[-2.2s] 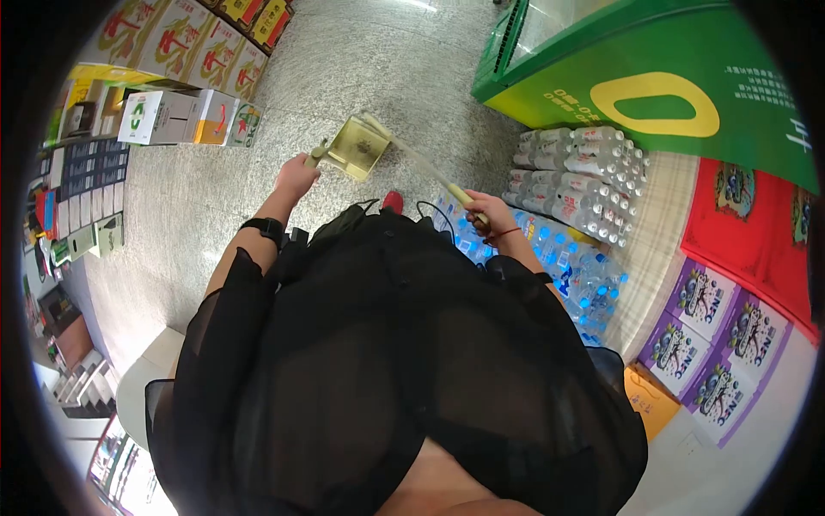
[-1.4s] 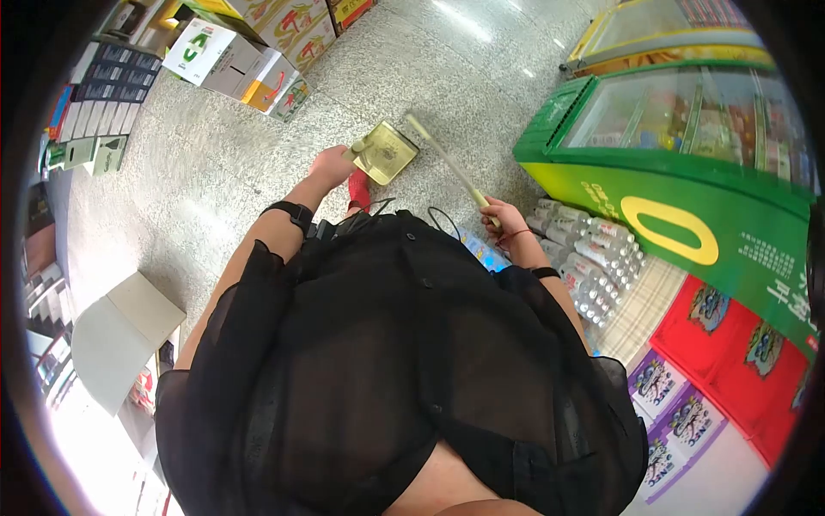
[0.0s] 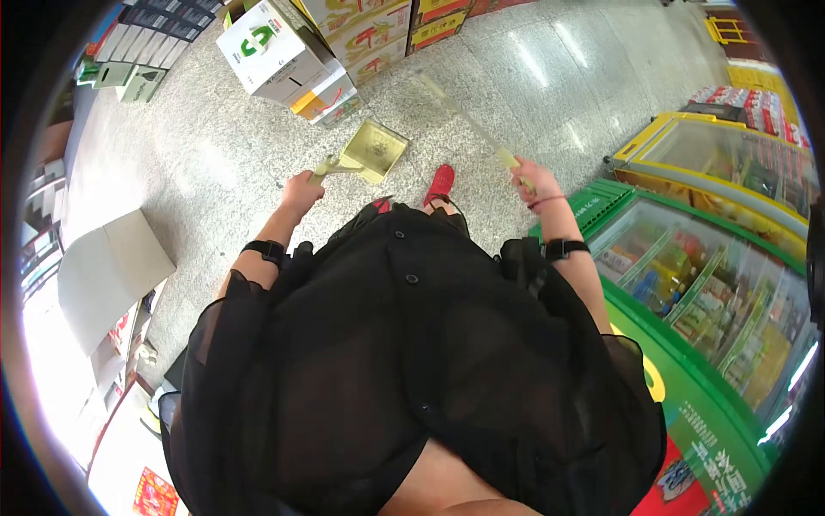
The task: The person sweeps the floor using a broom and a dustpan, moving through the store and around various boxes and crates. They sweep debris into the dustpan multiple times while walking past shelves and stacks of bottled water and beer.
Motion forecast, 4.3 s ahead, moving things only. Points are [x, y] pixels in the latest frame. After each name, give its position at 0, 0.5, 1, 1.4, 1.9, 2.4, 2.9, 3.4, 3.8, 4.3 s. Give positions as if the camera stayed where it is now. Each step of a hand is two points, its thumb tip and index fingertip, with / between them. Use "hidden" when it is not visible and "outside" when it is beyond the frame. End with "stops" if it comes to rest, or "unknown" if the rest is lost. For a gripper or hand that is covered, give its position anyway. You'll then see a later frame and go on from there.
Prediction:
pale yellow long-handled dustpan: [370, 151] [409, 115] [435, 105] [465, 92] [494, 75] [536, 62] [556, 71] [584, 86] [610, 94] [626, 95]
pale yellow broom: [474, 126] [483, 79] [509, 100] [564, 94] [563, 116] [610, 153] [593, 109] [649, 161] [654, 150] [667, 146]
left hand: [319, 192]/[317, 185] [358, 166]/[352, 161] [380, 142]/[374, 138] [412, 115]/[406, 108] [448, 77]/[442, 70] [495, 48]/[494, 44] [529, 51]/[527, 48] [555, 54]/[553, 51] [588, 72]/[583, 67] [608, 74]/[602, 69]
right hand: [514, 171]/[509, 159] [500, 118]/[496, 112] [562, 144]/[548, 135] [571, 126]/[568, 123] [597, 167]/[588, 158] [609, 175]/[608, 178] [612, 154]/[603, 150] [648, 178]/[645, 177] [648, 167]/[647, 167] [679, 180]/[671, 177]

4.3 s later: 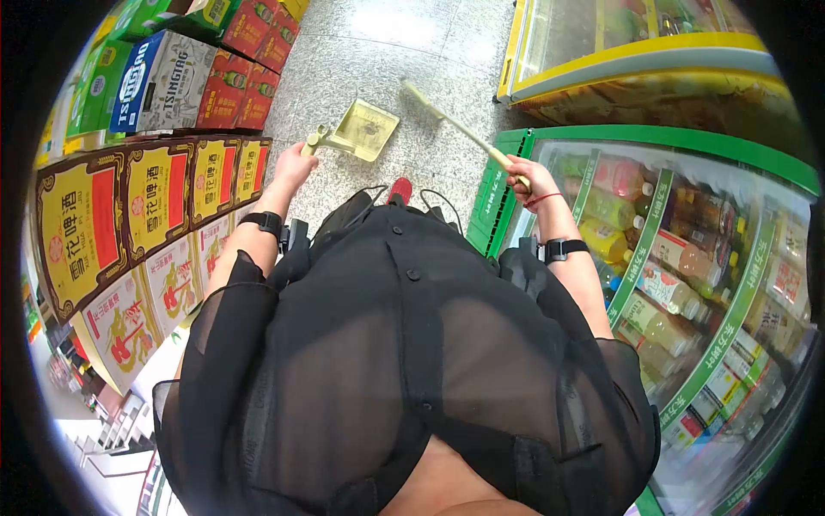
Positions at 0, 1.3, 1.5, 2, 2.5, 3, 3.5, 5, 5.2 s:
pale yellow long-handled dustpan: [363, 132] [286, 97] [276, 93] [256, 95] [266, 69] [278, 33] [289, 2] outside outside
pale yellow broom: [464, 130] [360, 23] [324, 51] [301, 15] [288, 33] outside outside outside outside
left hand: [314, 162]/[312, 150] [253, 149]/[251, 145] [256, 143]/[254, 140] [250, 139]/[248, 137] [254, 125]/[250, 127] [265, 85]/[261, 90] [273, 41]/[267, 48] outside outside
right hand: [509, 168]/[507, 157] [384, 41]/[388, 39] [364, 61]/[366, 58] [337, 7]/[342, 5] [345, 14]/[337, 18] outside outside outside outside

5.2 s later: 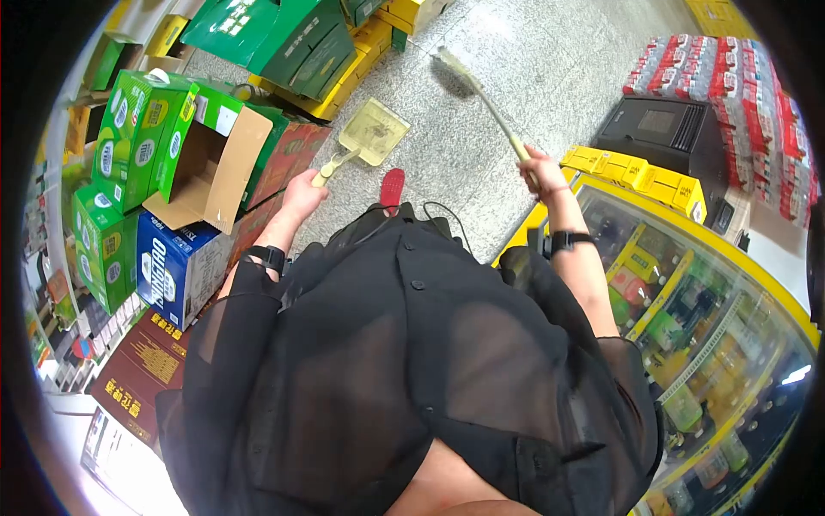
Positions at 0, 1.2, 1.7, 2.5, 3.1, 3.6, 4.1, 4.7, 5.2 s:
pale yellow long-handled dustpan: [371, 133] [478, 130] [531, 129] [565, 122] [584, 85] [598, 67] [609, 61] [621, 61] [616, 49]
pale yellow broom: [491, 110] [582, 166] [577, 175] [602, 167] [654, 141] [640, 108] [672, 107] [670, 88] [677, 74]
left hand: [324, 193]/[321, 183] [417, 150]/[415, 138] [491, 128]/[486, 117] [533, 108]/[530, 102] [549, 73]/[543, 66] [568, 56]/[563, 51] [582, 54]/[575, 47] [604, 61]/[594, 54] [598, 54]/[590, 49]
right hand: [517, 165]/[517, 150] [575, 202]/[576, 193] [593, 233]/[586, 212] [608, 210]/[604, 199] [651, 165]/[646, 163] [657, 152]/[647, 142] [674, 129]/[668, 126] [691, 119]/[679, 111] [685, 97]/[680, 92]

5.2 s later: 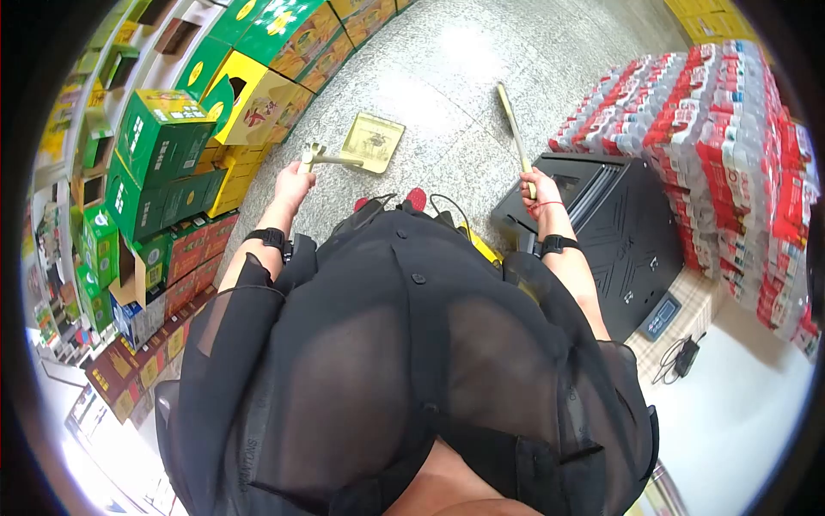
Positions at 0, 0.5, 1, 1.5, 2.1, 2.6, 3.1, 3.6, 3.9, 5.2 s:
pale yellow long-handled dustpan: [370, 143] [349, 141] [316, 113] [300, 98] [292, 87] [305, 77] [353, 38] [401, 8] outside outside
pale yellow broom: [517, 135] [410, 139] [423, 38] [351, 70] [380, 8] [365, 49] outside [460, 1] outside outside
left hand: [310, 178]/[309, 171] [303, 178]/[301, 169] [274, 167]/[273, 161] [268, 153]/[268, 149] [265, 146]/[264, 144] [275, 129]/[275, 124] [306, 90]/[304, 88] [353, 41]/[351, 39] [374, 18]/[370, 19] outside
right hand: [523, 176]/[526, 166] [462, 171]/[458, 156] [444, 69]/[450, 63] [407, 74]/[407, 72] [400, 28]/[406, 25] [427, 50]/[422, 50] [467, 1]/outside [517, 19]/[504, 18] outside outside

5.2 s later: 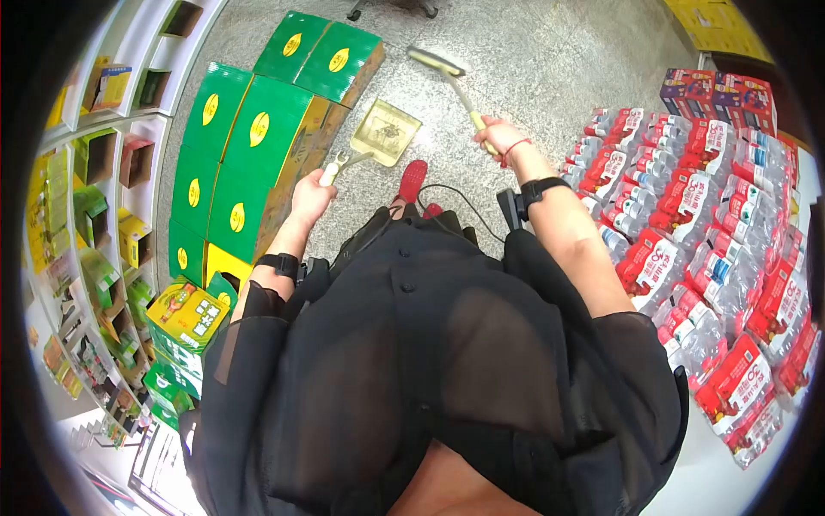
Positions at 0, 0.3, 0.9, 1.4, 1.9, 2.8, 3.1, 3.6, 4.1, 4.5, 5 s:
pale yellow long-handled dustpan: [382, 134] [387, 128] [442, 117] [493, 115] [545, 106] [583, 97] [588, 76] [599, 44] [603, 36] [612, 35] [647, 36]
pale yellow broom: [458, 90] [444, 148] [551, 151] [558, 159] [632, 175] [654, 139] [648, 125] [666, 93] [656, 79] [668, 76] [691, 80]
left hand: [331, 193]/[329, 183] [339, 175]/[336, 167] [376, 147]/[375, 138] [433, 127]/[430, 116] [495, 111]/[489, 101] [542, 86]/[536, 79] [555, 68]/[547, 62] [563, 33]/[557, 29] [569, 25]/[562, 21] [581, 19]/[577, 15] [626, 19]/[618, 15]
right hand: [473, 139]/[476, 117] [499, 201]/[493, 178] [541, 193]/[543, 181] [590, 225]/[581, 205] [625, 198]/[624, 195] [652, 163]/[651, 164] [648, 146]/[647, 147] [685, 125]/[676, 120] [659, 105]/[655, 103] [690, 116]/[678, 108] [689, 92]/[687, 92]

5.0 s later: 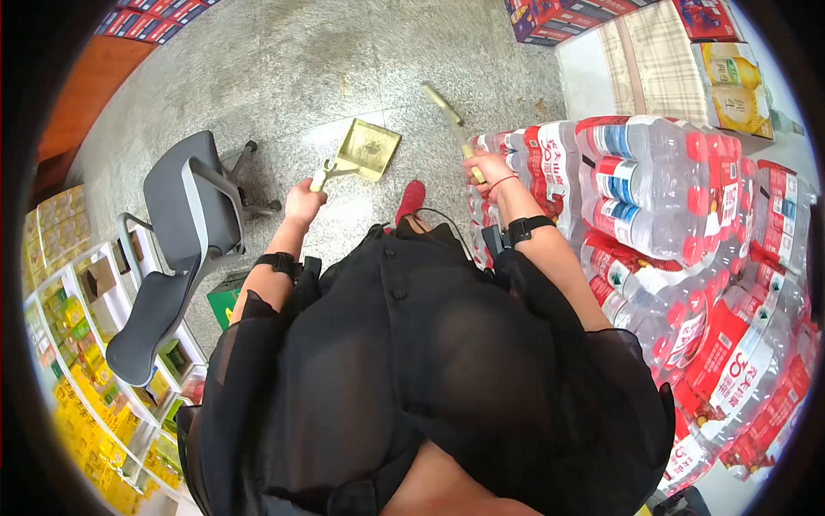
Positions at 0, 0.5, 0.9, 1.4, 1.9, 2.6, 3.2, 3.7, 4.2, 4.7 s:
pale yellow long-handled dustpan: [366, 150] [388, 106] [398, 79] [375, 32] [361, 14] [385, 0] outside outside outside outside
pale yellow broom: [459, 129] [463, 111] [489, 93] [428, 59] [468, 52] [461, 11] [559, 48] outside [577, 15] outside
left hand: [321, 198]/[319, 190] [344, 140]/[339, 135] [352, 97]/[349, 92] [334, 46]/[338, 44] [307, 27]/[310, 25] [329, 8]/[330, 7] outside outside outside outside
right hand: [465, 162]/[465, 157] [501, 160]/[493, 145] [487, 125]/[490, 120] [454, 94]/[455, 93] [454, 74]/[461, 77] [476, 45]/[477, 46] [541, 57]/[544, 60] [543, 23]/[535, 24] [577, 27]/[577, 30] [530, 3]/[524, 4]

